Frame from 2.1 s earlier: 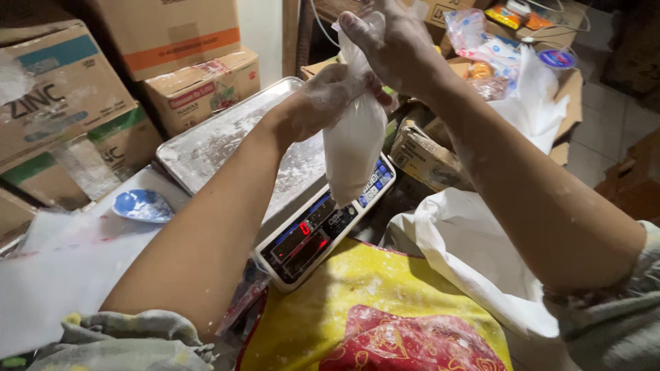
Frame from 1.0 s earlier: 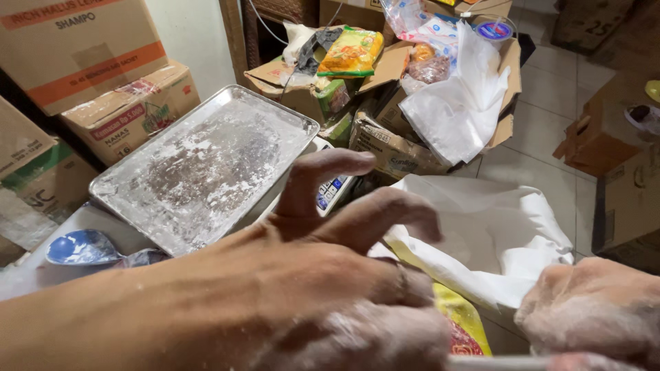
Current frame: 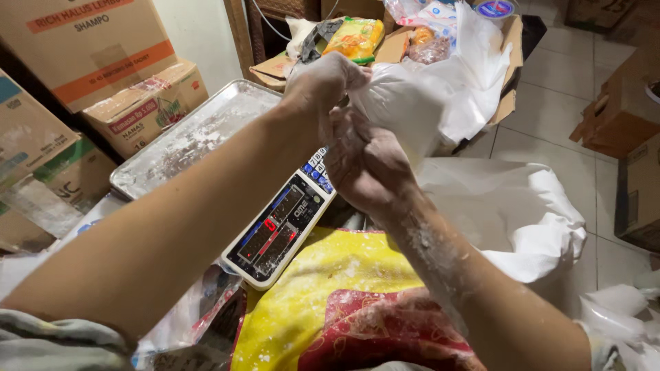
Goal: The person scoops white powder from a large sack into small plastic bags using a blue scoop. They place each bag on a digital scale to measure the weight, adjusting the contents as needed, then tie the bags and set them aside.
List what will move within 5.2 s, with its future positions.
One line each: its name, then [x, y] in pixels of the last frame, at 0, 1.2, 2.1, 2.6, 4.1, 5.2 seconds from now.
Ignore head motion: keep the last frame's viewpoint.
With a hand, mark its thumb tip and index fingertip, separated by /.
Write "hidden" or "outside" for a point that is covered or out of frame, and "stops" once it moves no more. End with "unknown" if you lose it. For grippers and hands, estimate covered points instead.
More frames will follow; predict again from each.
knotted plastic bag of white powder: [397, 108] [292, 266] [286, 268] [285, 266] [281, 273] [281, 254]
left hand: [362, 75]/[373, 73] [289, 208]/[288, 200] [260, 216]/[255, 210] [261, 216]/[238, 204] [263, 240]/[264, 216] [264, 211]/[276, 209]
right hand: [353, 107]/[347, 111] [300, 193]/[295, 201] [277, 220]/[279, 212] [281, 218]/[270, 218] [269, 222]/[271, 230] [316, 192]/[307, 204]

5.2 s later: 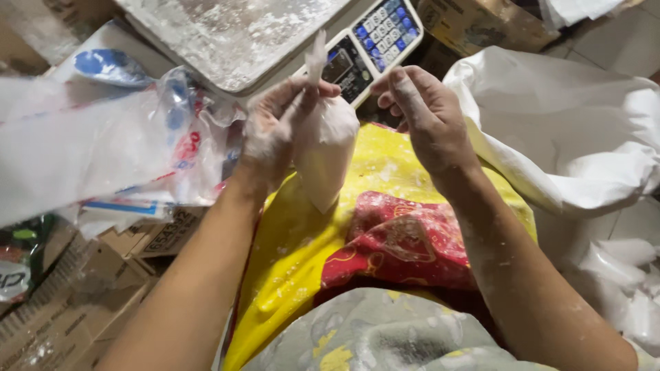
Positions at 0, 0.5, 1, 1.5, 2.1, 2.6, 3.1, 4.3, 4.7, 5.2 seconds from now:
knotted plastic bag of white powder: [325, 149] [477, 148] [635, 237] [594, 362] hidden hidden hidden hidden hidden hidden
left hand: [314, 88]/[329, 89] [507, 27]/[525, 44] outside [608, 350]/[593, 326] outside/[616, 358] outside/[622, 367] [636, 326]/[637, 307] [407, 139]/[407, 122] [295, 131]/[288, 129] [200, 153]/[201, 147]
right hand: [392, 74]/[371, 91] [547, 149]/[480, 117] outside [624, 353]/[585, 327] outside outside outside [467, 126]/[460, 121] [307, 137]/[304, 134] [221, 167]/[220, 176]

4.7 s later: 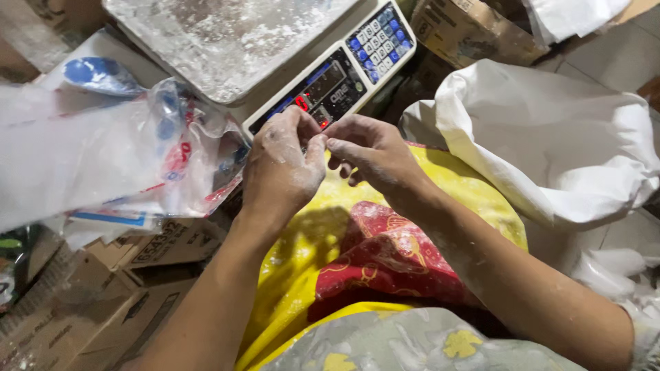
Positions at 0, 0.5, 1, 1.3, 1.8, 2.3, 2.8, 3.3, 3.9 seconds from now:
open clear plastic bag: hidden hidden [233, 148] [274, 133] [328, 96] [428, 98] [490, 125] [483, 110] [471, 105]
left hand: [319, 137]/[311, 135] [224, 155]/[225, 150] [216, 165]/[214, 164] [237, 158]/[227, 147] [381, 102]/[362, 113] [417, 75]/[428, 85] [453, 69]/[454, 91] [465, 94]/[479, 71] [465, 106]/[467, 89]
right hand: [329, 143]/[326, 141] [239, 170]/[238, 179] [254, 164]/[257, 171] [319, 133]/[321, 137] [404, 107]/[412, 99] [488, 110]/[468, 105] [547, 118]/[555, 118] [500, 128]/[500, 112] [503, 131]/[506, 131]

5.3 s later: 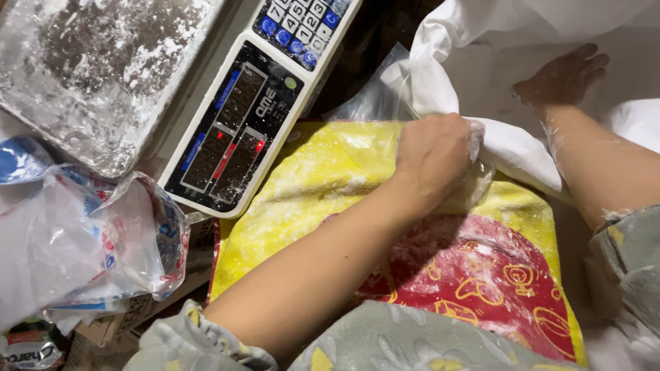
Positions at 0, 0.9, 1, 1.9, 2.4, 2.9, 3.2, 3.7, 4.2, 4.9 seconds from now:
open clear plastic bag: [412, 118] [416, 119] [416, 119] [414, 118] [403, 117] [406, 117] [406, 116] [451, 107] [486, 72] [561, 93]
powder-covered white scoop: hidden hidden hidden hidden [476, 81] [480, 84] [482, 87] [486, 90] [589, 46] outside
left hand: [476, 143]/[470, 144] [467, 141]/[465, 149] [467, 142]/[466, 148] [467, 135]/[461, 146] [463, 126]/[447, 147] [463, 138]/[458, 151] [468, 132]/[457, 147] [440, 127]/[460, 108] [512, 44]/[502, 59] outside
right hand: [515, 89]/[595, 49] [471, 104]/[503, 89] [474, 100]/[494, 93] [475, 94]/[478, 95] [511, 71]/[502, 72] [464, 81]/[462, 81] [455, 85]/[453, 86] [513, 85]/[508, 79] outside outside

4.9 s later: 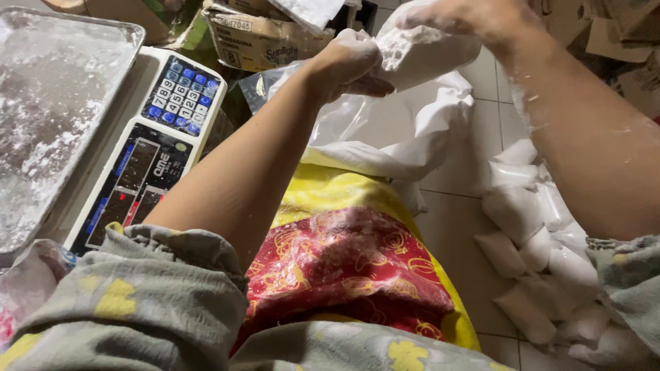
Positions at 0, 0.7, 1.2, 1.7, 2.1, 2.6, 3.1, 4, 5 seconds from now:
open clear plastic bag: [335, 108] [379, 113] [372, 118] [341, 99] [334, 87] [328, 83] [324, 84] [321, 87] [320, 97]
powder-covered white scoop: [425, 54] [401, 46] [398, 63] [396, 79] [409, 98] hidden hidden hidden [390, 89]
left hand: [378, 63]/[382, 67] [392, 62]/[406, 53] [356, 73]/[360, 54] [322, 86]/[315, 48] [320, 77]/[317, 41] [311, 86]/[306, 43] [304, 83]/[302, 43] [303, 89]/[295, 50] [303, 97]/[295, 61]
right hand: [424, 24]/[422, 26] [389, 41]/[408, 22] unknown

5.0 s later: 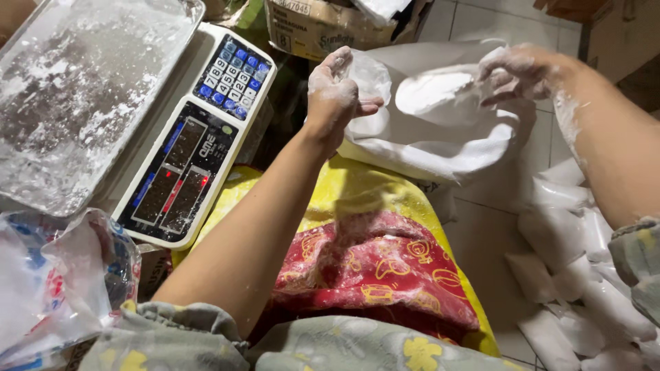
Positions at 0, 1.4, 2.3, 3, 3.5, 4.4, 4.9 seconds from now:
open clear plastic bag: [366, 95] [388, 105] [383, 95] [385, 62] outside [28, 51] outside
powder-covered white scoop: [438, 93] [426, 46] hidden hidden hidden hidden hidden
left hand: [349, 93]/[345, 51] [392, 55]/[415, 16] [372, 68]/[372, 30] [326, 5]/outside outside outside outside
right hand: [479, 77]/[479, 75] [413, 39]/[438, 1] [409, 71]/[403, 80] outside outside outside outside

